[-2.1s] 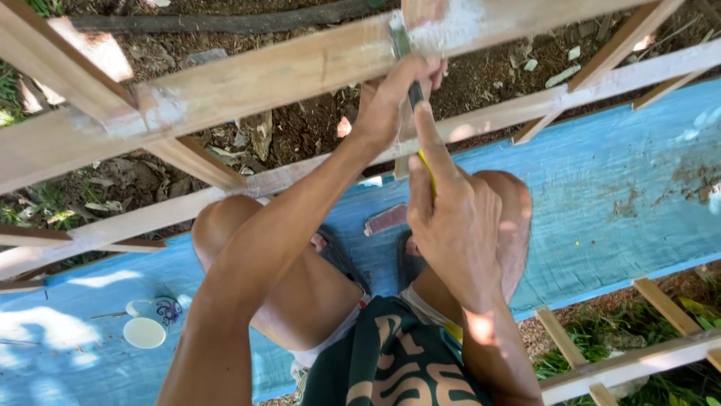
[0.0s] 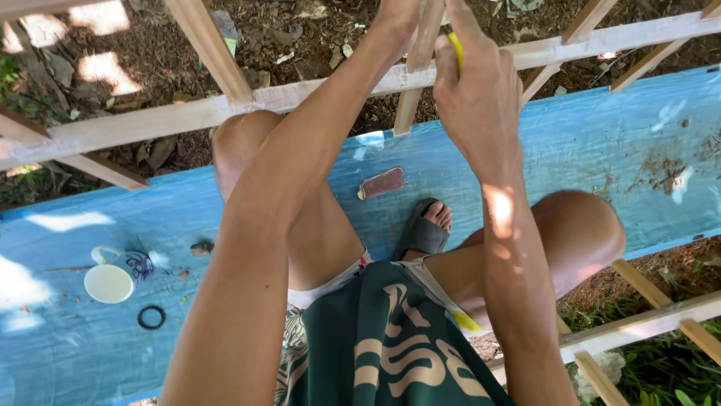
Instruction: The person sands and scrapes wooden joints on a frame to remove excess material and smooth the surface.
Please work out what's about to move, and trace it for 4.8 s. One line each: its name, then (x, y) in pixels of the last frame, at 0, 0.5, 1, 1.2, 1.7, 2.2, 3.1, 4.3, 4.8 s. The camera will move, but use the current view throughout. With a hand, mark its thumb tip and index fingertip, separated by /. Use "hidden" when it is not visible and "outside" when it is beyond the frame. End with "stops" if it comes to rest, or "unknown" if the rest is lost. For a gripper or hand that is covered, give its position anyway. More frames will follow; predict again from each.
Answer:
yellow-handled chisel: (453, 41) (456, 36) outside (465, 46) (510, 15) (455, 12) (454, 6) outside outside
right hand: (445, 41)/outside (450, 40)/(442, 7) (439, 1)/outside (452, 44)/outside (494, 28)/(508, 9) (441, 19)/outside (439, 10)/outside outside (379, 119)/(372, 111)

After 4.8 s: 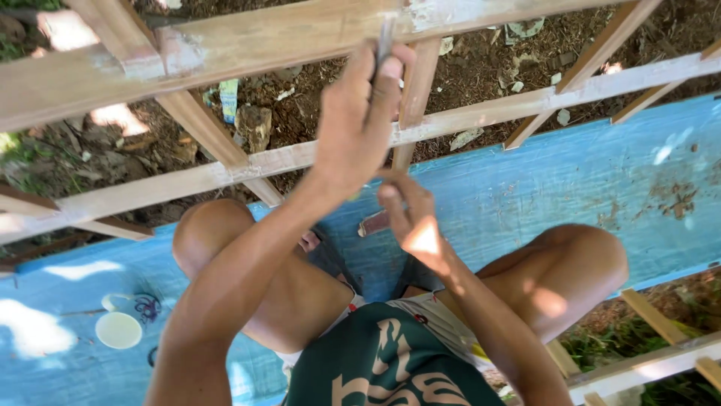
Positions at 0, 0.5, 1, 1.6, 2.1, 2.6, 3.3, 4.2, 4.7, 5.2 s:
yellow-handled chisel: (372, 107) (367, 116) (234, 83) (216, 40) (229, 33) (231, 39) (238, 41) (233, 37) (240, 25) (237, 31)
reddish sandpaper block: (376, 222) (388, 232) (551, 75) (477, 19) outside (476, 36) (479, 19) (475, 30) outside (522, 28)
left hand: (385, 66)/(404, 64) (417, 71)/(472, 12) (278, 34)/outside outside outside outside outside outside outside outside
right hand: (377, 189)/(371, 176) (395, 230)/(386, 222) (548, 94)/(559, 50) (486, 53)/outside (494, 43)/outside (497, 63)/outside (499, 42)/outside (487, 47)/outside (480, 15)/outside (530, 53)/(537, 3)

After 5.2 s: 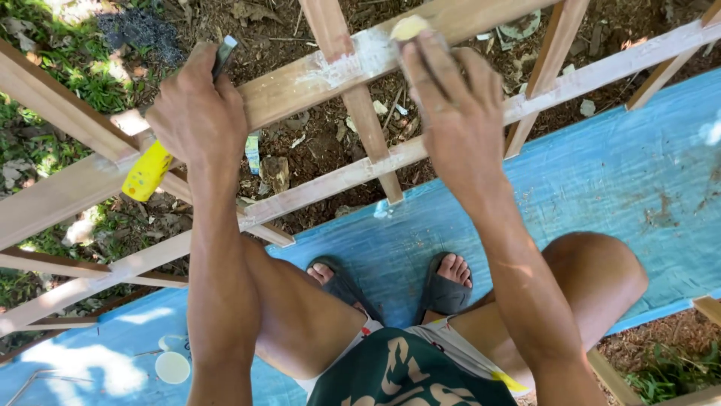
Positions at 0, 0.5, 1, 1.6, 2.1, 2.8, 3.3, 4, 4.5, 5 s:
yellow-handled chisel: (180, 124) (184, 130) (180, 137) (181, 134) (189, 133) (173, 140) (179, 141) stops
reddish sandpaper block: (426, 65) (378, 68) (377, 45) (369, 65) (350, 81) (322, 104) (285, 94) (271, 75) (273, 84) (284, 100)
left hand: (204, 71)/(220, 60) (212, 60)/(219, 67) (203, 73)/(216, 66) (202, 66)/(216, 70) (211, 77)/(216, 90) (201, 91)/(199, 89) (214, 99)/(211, 82) (217, 91)/(218, 87) (220, 91)/(213, 89) (219, 92)/(212, 82)
right hand: (429, 88)/(409, 51) (335, 122)/(354, 37) (320, 141)/(344, 22) (322, 145)/(346, 45) unknown

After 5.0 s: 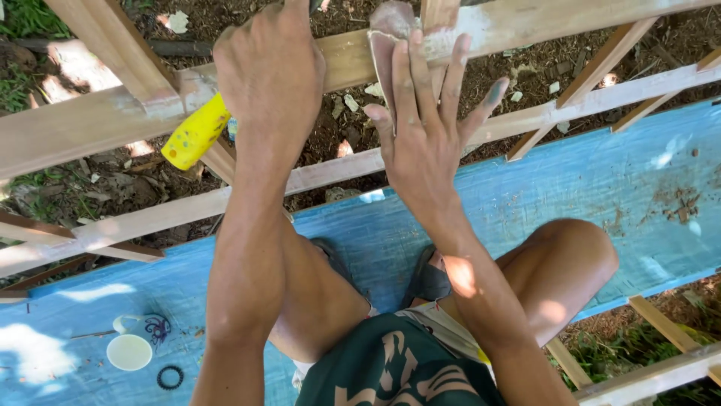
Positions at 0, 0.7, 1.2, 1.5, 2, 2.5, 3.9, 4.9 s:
reddish sandpaper block: (397, 62) (397, 59) (397, 43) (394, 38) (407, 69) (406, 54) (402, 40) (397, 61)
left hand: (299, 37)/(299, 22) (298, 40)/(300, 29) (297, 35)/(296, 34) (297, 37)/(298, 33) (296, 34)/(300, 29) (296, 32)/(302, 31) (297, 32)/(299, 31) (300, 36)/(293, 49)
right hand: (368, 99)/(401, 31) (375, 97)/(399, 36) (376, 54)/(388, 8) (383, 38)/(391, 3) (401, 102)/(407, 69) (425, 83)/(396, 42) (429, 67)/(405, 13) (421, 84)/(393, 34)

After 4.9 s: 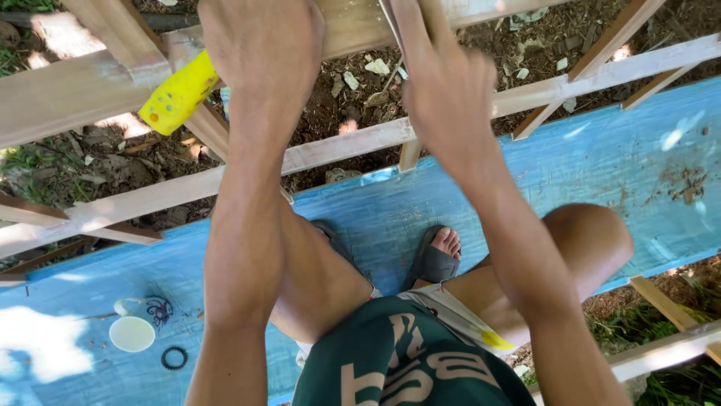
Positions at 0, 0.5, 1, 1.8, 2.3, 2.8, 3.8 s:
yellow-handled chisel: (229, 52) (232, 47) (235, 45) (233, 32) (230, 47) (320, 132) (308, 169)
reddish sandpaper block: (401, 20) (547, 51) (531, 35) (513, 16) (474, 18) (501, 18) (435, 26)
left hand: outside/(288, 10) outside/(293, 13) outside/(292, 6) outside outside (404, 110)/(424, 131) (370, 171)/(389, 141)
right hand: (427, 46)/outside (554, 68)/(558, 27) unknown

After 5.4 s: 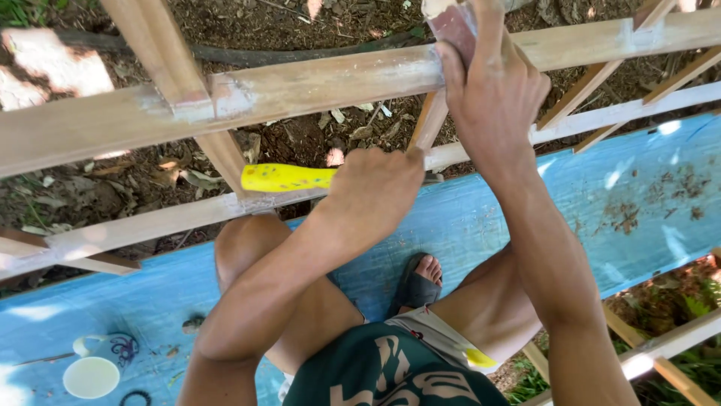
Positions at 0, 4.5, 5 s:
reddish sandpaper block: (456, 34) hidden (495, 83)
left hand: (390, 181)/(400, 168) (401, 165)/(398, 152) (398, 167)/(406, 159)

